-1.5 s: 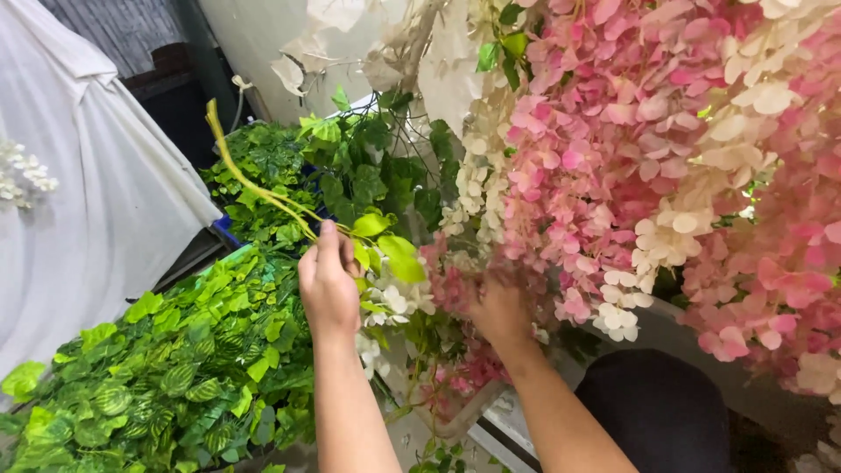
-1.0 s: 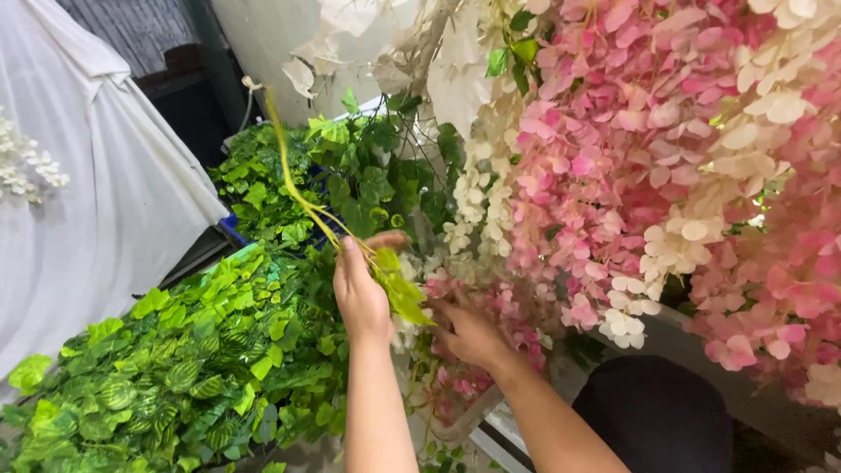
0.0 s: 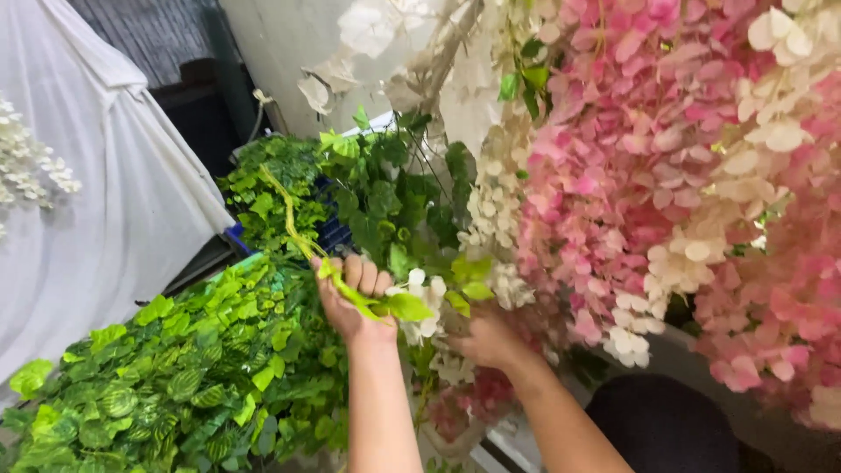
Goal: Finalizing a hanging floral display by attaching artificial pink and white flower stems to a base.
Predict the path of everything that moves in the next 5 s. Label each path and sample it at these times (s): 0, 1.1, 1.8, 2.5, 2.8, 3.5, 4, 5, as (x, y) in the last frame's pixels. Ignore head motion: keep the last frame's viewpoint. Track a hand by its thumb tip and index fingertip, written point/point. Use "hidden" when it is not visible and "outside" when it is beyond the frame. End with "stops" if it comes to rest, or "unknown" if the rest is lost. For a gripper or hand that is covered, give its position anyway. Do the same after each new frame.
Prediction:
white artificial flower stem with green leaves: (414, 300) (399, 289) (304, 203) (556, 143) outside outside outside outside
pink artificial flower bunch: (480, 381) (484, 397) (486, 387) (519, 380) (547, 373) stops
left hand: (321, 266)/(339, 286) (363, 273)/(377, 260) (200, 148)/(220, 145) (522, 140)/(525, 129) (806, 225)/(786, 209) outside outside outside
right hand: (446, 338)/(450, 312) (448, 363)/(448, 351) (472, 358)/(474, 343) (683, 187)/(650, 139) outside outside outside outside

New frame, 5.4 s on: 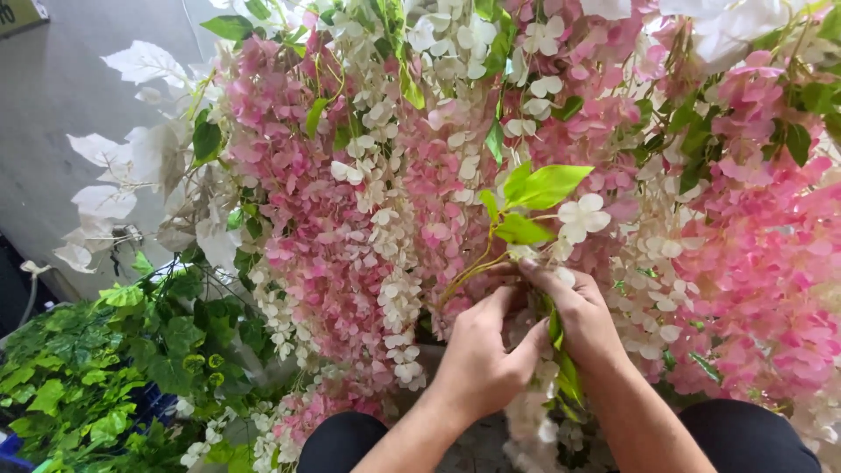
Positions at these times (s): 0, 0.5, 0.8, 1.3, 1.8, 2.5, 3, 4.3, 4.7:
white artificial flower stem with green leaves: (545, 296) (500, 312) (462, 301) (486, 240) (523, 91) outside outside (557, 2) (558, 27)
left hand: (543, 321)/(539, 302) (481, 303)/(489, 289) (431, 297)/(454, 318) (451, 228)/(463, 247) outside outside outside outside outside
right hand: (527, 266)/(511, 275) (527, 287)/(529, 259) (510, 283)/(516, 268) (524, 232)/(521, 240) outside/(566, 6) outside outside outside outside

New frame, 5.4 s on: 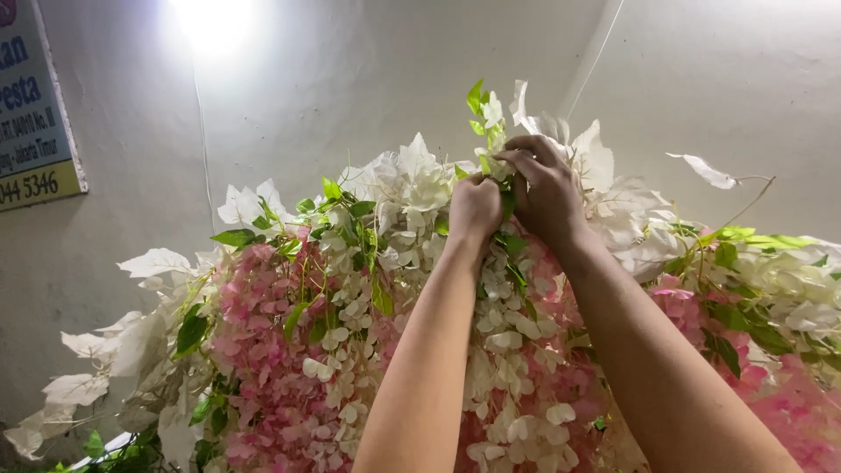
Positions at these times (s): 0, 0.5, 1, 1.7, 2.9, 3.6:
white artificial flower stem with green leaves: (506, 250) (504, 254) (505, 258) (506, 261) (505, 270) (511, 280)
left hand: (491, 191)/(508, 187) (496, 188)/(506, 180) (499, 194)/(501, 190) (498, 200)/(483, 178) (502, 205)/(511, 195) (506, 208)/(503, 197)
right hand: (518, 168)/(495, 154) (503, 194)/(485, 160) (506, 194)/(494, 174) (504, 200)/(503, 189) (515, 210)/(531, 211) (523, 206)/(541, 206)

